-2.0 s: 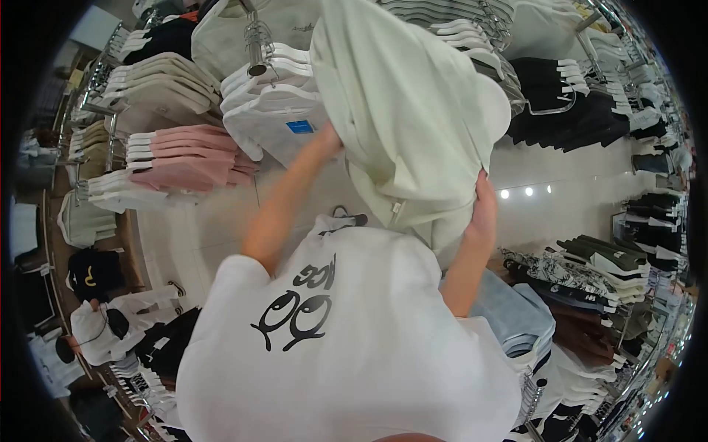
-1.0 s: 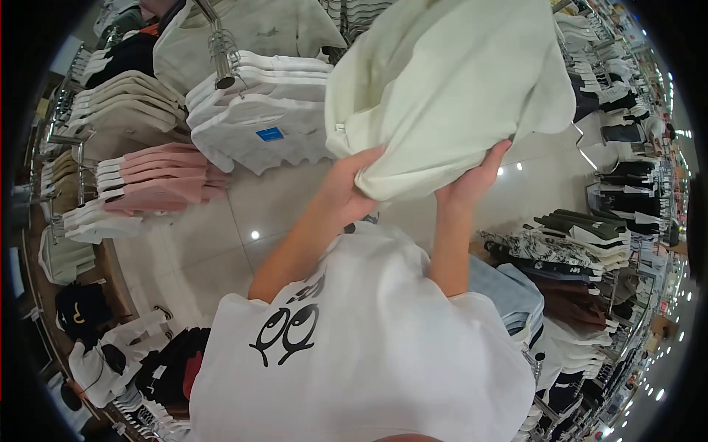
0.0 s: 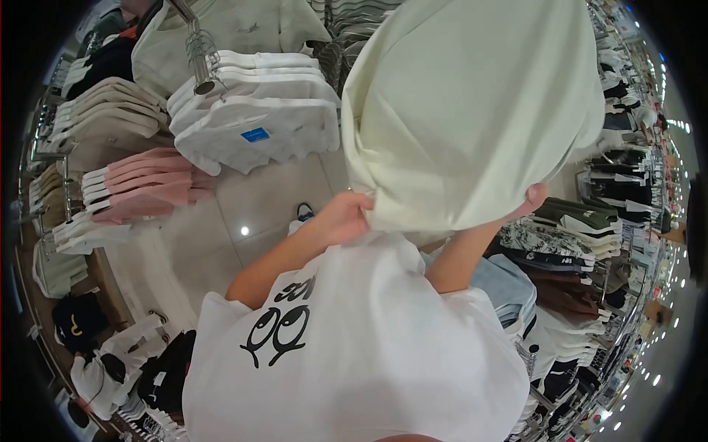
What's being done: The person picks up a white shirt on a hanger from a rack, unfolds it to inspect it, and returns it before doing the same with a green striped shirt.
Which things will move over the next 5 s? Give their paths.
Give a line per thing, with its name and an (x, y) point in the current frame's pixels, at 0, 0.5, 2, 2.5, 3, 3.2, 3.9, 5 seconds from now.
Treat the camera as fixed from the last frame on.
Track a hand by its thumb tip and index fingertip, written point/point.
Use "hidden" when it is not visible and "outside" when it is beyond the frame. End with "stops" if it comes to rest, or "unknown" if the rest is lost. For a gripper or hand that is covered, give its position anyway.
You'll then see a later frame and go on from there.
off-white sweatshirt on a hanger: (476, 116) (431, 137) (432, 150) (411, 100) (464, 93) (475, 111) (462, 102) (392, 114)
left hand: (372, 202)/(390, 188) (262, 169)/(265, 162) (330, 122)/(324, 111) (313, 150)/(281, 132) (329, 140)/(334, 140) (336, 154)/(338, 158) (337, 143)/(332, 139) (330, 141)/(344, 147)
right hand: (538, 196)/(531, 157) (504, 190)/(509, 185) (536, 150)/(545, 157) (535, 148)/(543, 148) (578, 181)/(570, 172) (572, 188)/(569, 181) (533, 186)/(539, 170) (460, 152)/(468, 148)

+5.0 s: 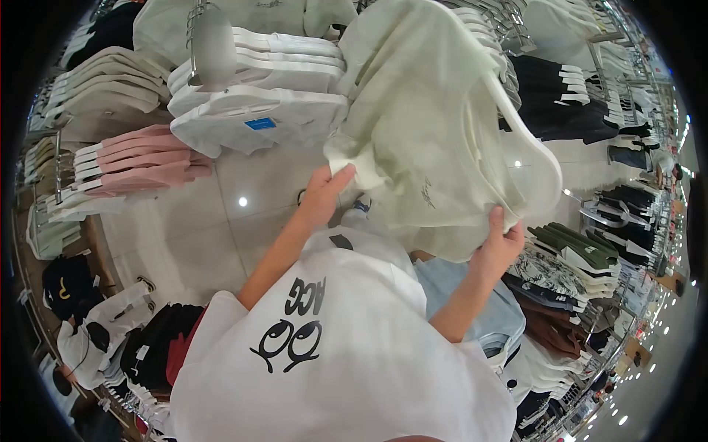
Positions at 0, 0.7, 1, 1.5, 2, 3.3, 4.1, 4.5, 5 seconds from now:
off-white sweatshirt on a hanger: (426, 144) (391, 167) (386, 191) (432, 208) (490, 184) (422, 209) (383, 201) (370, 210) (359, 194)
left hand: (348, 164)/(362, 171) (385, 194)/(385, 149) (410, 128)/(395, 43) (437, 141)/(429, 93) (387, 159)/(399, 158) (308, 180)/(340, 174) (331, 190)/(359, 185) (337, 195)/(352, 183) (278, 212)/(285, 167)
right hand: (493, 206)/(501, 199) (426, 226)/(434, 200) (431, 261)/(434, 224) (465, 281)/(474, 240) (550, 283)/(551, 260) (503, 258)/(492, 218) (414, 220)/(429, 195) (377, 245)/(388, 205) (408, 221)/(435, 191)

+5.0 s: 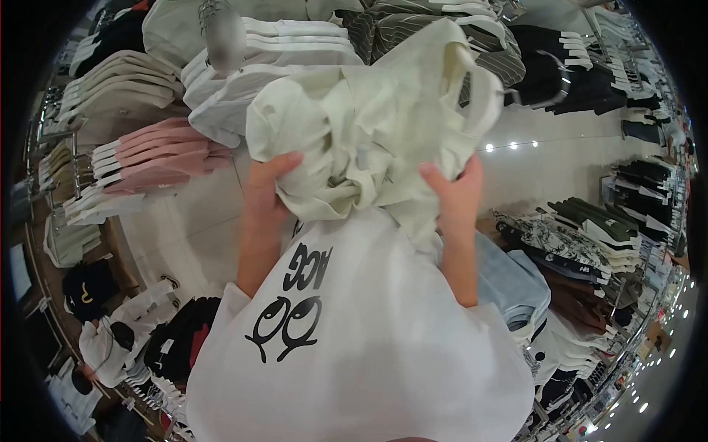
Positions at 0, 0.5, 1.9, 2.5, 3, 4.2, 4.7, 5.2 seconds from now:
off-white sweatshirt on a hanger: (371, 138) (309, 149) (451, 81) (442, 98) (426, 121) (426, 117) (478, 57) outside
left hand: (296, 155)/(300, 121) (241, 199)/(264, 126) (366, 88)/(382, 96) (445, 98)/(456, 76) (312, 146)/(308, 136) (283, 164)/(283, 158) (226, 153)/(228, 153) (159, 8)/outside
right hand: (420, 161)/(444, 136) (386, 147)/(404, 122) (492, 183)/(534, 160) (491, 155)/(510, 137) (550, 165)/(551, 162) (596, 118)/(595, 117) outside outside

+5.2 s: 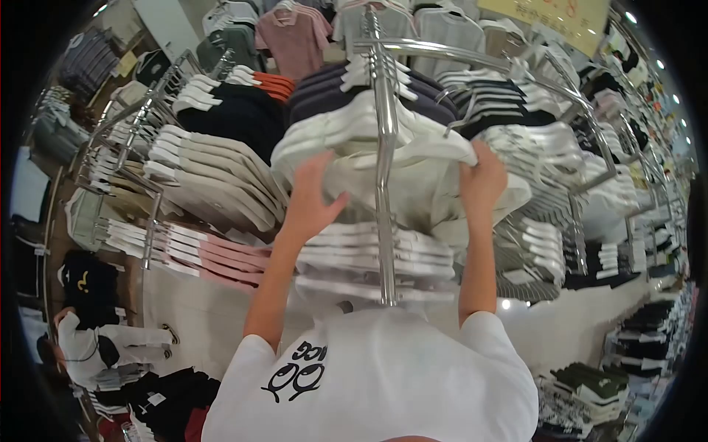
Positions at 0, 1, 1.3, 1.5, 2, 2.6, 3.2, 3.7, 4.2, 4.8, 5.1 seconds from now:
off-white sweatshirt on a hanger: (393, 177) (360, 197) (362, 195) (359, 186) (400, 194) stops
green striped shirt on a hanger: (525, 276) (525, 276) (525, 276) (525, 276) (525, 276) (539, 288) (586, 284) (599, 250) (611, 278) (598, 294) (599, 300)
left hand: (340, 189)/(328, 159) (318, 176)/(297, 168) (310, 180)/(294, 170) (315, 186)/(305, 171) (494, 313)/(496, 305) (538, 284)/(534, 278) (572, 295)/(571, 286) (559, 295)/(554, 288) (548, 308)/(554, 299) (542, 309)/(526, 319) (562, 310)/(545, 321)
right hand: (462, 159)/(471, 148) (415, 190)/(435, 171) (414, 204)/(440, 178) (432, 221)/(461, 195) (496, 358)/(502, 350) (574, 317)/(581, 310) (630, 298)/(632, 296) (646, 299)/(641, 295) (645, 313)/(640, 309) (635, 324)/(631, 322) (634, 324)/(630, 322)

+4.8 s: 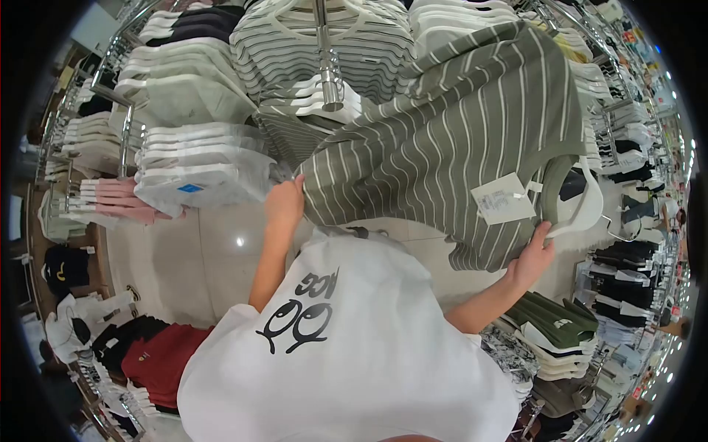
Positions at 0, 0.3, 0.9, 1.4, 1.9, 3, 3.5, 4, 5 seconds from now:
green striped shirt on a hanger: (448, 160) (439, 165) (406, 173) (424, 186) (449, 202) (462, 169) (491, 163) (504, 189) (513, 192)
left hand: (302, 176)/(292, 193) (295, 167)/(285, 188) (440, 252)/(448, 213) (429, 142)/(421, 98) (427, 65)/(432, 69) (449, 172)/(437, 137) (449, 254)/(461, 219) (411, 258)/(425, 244) (417, 261)/(425, 237)
right hand: (548, 221)/(543, 218) (541, 218)/(537, 217) (418, 221)/(438, 194) (472, 254)/(479, 215) (487, 310)/(493, 267) (484, 227)/(496, 212) (509, 205)/(517, 195) (508, 208)/(528, 197) (514, 241)/(537, 221)

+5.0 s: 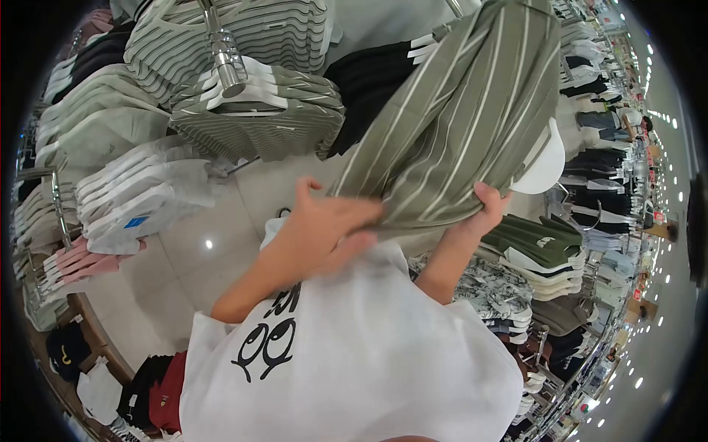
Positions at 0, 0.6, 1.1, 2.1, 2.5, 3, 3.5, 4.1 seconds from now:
green striped shirt on a hanger: (465, 127) (399, 142) (397, 172) (440, 141) (420, 191) (409, 195) (397, 189) (376, 176)
left hand: (370, 238)/(372, 208) (347, 11)/outside (340, 132)/(367, 108) (294, 186)/(293, 170) (314, 132)/(328, 159) (300, 169)/(304, 164) (273, 173)/(293, 157) (337, 156)/(350, 125)
right hand: (479, 186)/(501, 157) (467, 237)/(486, 186) (486, 223)/(507, 190) (547, 222)/(566, 221) (549, 226)/(553, 225) (546, 226)/(546, 230) (531, 217)/(536, 218) (460, 191)/(468, 185)

